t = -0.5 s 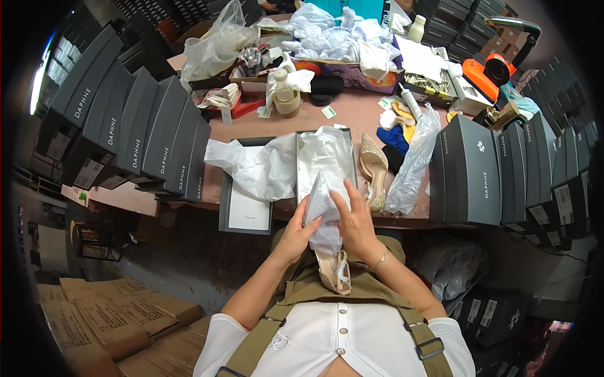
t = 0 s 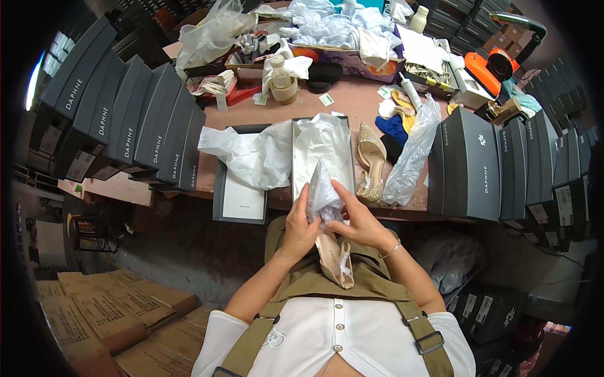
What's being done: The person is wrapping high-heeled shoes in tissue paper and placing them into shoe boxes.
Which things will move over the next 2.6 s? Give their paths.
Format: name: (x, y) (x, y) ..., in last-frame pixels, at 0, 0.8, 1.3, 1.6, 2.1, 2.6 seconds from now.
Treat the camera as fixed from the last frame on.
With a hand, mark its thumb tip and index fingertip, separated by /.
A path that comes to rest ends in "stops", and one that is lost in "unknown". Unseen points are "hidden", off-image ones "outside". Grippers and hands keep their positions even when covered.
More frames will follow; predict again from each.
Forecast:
beige high-heeled shoe: (329, 249) (333, 241) (333, 246) (316, 246) (311, 236) (324, 236)
white tissue paper toe wrap: (323, 195) (335, 192) (336, 195) (342, 198) (323, 184) (311, 185)
left hand: (318, 215)/(305, 183) (332, 212)/(328, 180) (330, 204)/(328, 177) (337, 209)/(341, 187) (317, 202)/(316, 177) (310, 204)/(302, 166)
right hand: (337, 218)/(335, 181) (351, 219)/(351, 184) (352, 223)/(352, 186) (343, 223)/(357, 183) (335, 205)/(345, 168) (331, 206)/(334, 171)

